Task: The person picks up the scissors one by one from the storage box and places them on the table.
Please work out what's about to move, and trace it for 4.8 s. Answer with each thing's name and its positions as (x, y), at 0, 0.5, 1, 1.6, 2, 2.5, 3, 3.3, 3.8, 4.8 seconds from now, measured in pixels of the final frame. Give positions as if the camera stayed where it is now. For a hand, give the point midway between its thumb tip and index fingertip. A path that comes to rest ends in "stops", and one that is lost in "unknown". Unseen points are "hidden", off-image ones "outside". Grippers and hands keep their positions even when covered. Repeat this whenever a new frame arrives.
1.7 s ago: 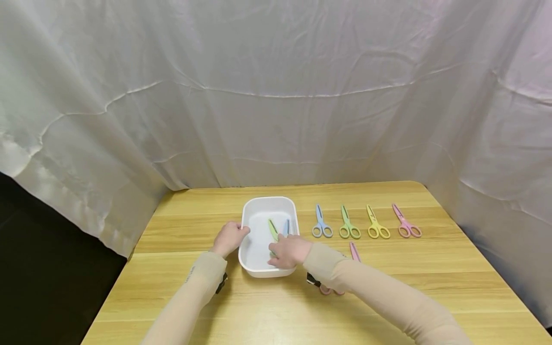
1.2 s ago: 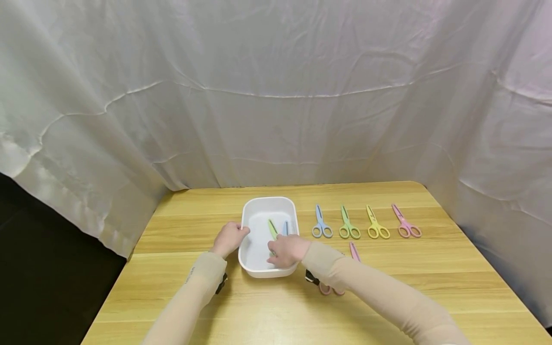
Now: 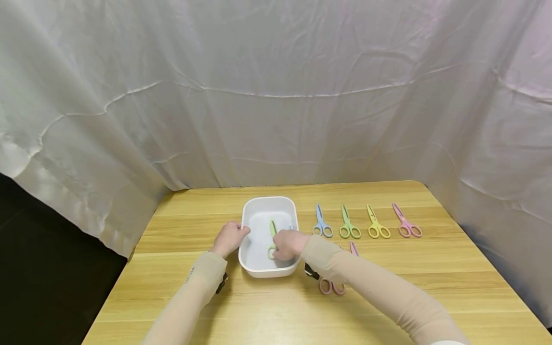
light blue scissors: hidden hidden (283, 252) (280, 246) (279, 240) (277, 237) (276, 235) (274, 226) (275, 221) (276, 214)
right hand: (279, 254) (279, 250) (276, 248) (270, 237) (270, 230) (272, 227) (274, 224) (275, 219) (276, 213) (280, 209)

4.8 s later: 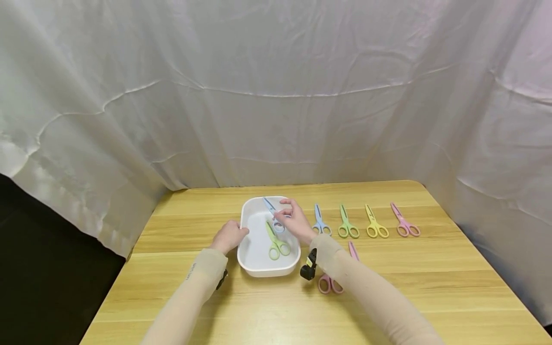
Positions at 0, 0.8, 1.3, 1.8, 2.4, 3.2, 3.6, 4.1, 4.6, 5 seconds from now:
light blue scissors: (275, 214) (277, 211) (283, 212) (294, 215) (306, 218) (323, 224) (333, 226) (345, 229) (353, 233) (361, 234)
right hand: (278, 208) (279, 208) (286, 209) (297, 213) (309, 215) (326, 221) (335, 224) (347, 226) (356, 230) (363, 233)

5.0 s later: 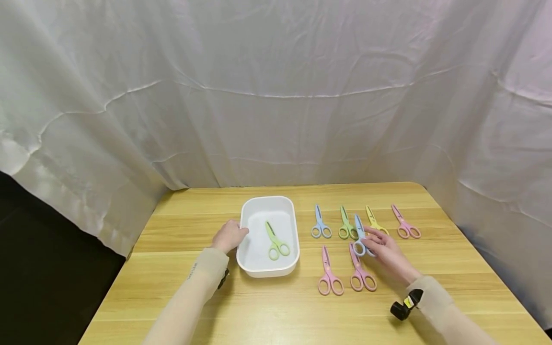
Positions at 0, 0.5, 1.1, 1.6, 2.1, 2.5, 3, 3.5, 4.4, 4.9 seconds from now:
light blue scissors: (361, 236) (370, 241) (377, 241) (387, 248) (389, 260) stops
right hand: (364, 234) (370, 240) (380, 241) (387, 245) (389, 259) stops

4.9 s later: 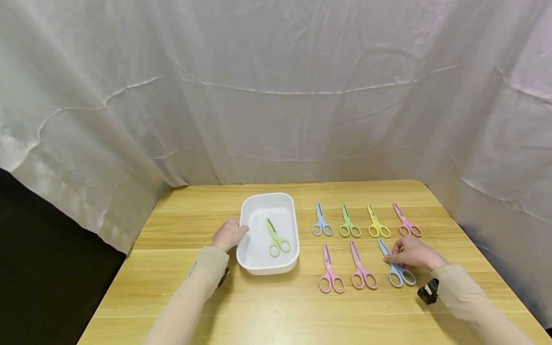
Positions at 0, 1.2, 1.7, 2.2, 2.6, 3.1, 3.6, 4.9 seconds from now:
light green scissors: (276, 239) (276, 239) (276, 239) (276, 239) (276, 239) (276, 239) (276, 239) (280, 250)
right hand: (392, 261) (379, 237) (348, 224) (315, 216) (295, 212) (280, 215) (272, 230) (273, 246)

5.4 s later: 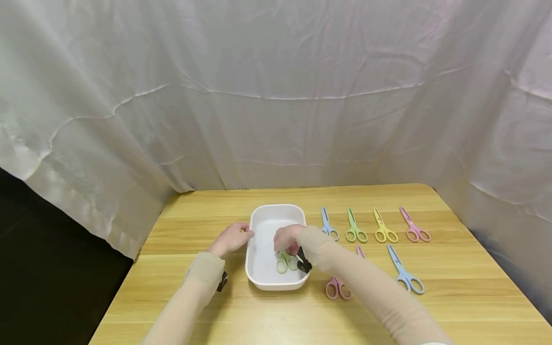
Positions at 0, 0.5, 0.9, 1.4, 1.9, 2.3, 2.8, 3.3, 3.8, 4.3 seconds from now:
light green scissors: (284, 257) (281, 254) (280, 252) (279, 250) (279, 248) (277, 245) (274, 240) (274, 236) (274, 232) (275, 228)
right hand: (279, 253) (279, 250) (274, 248) (273, 245) (273, 240) (272, 236) (272, 231) (273, 229) (275, 228) (274, 224)

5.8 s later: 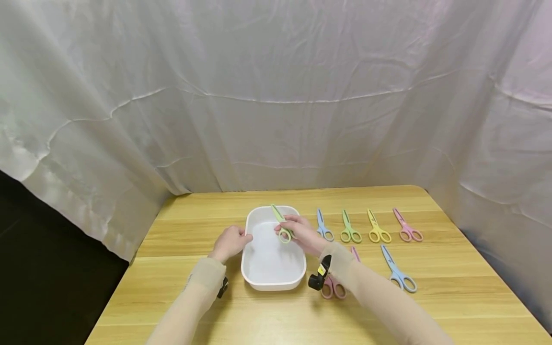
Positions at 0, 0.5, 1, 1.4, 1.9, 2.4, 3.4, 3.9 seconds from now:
light green scissors: (284, 224) (292, 223) (303, 222) (312, 222) (322, 222) (333, 222) (364, 225) (382, 227)
right hand: (281, 222) (291, 220) (301, 220) (311, 220) (320, 220) (332, 220) (361, 224) (378, 226)

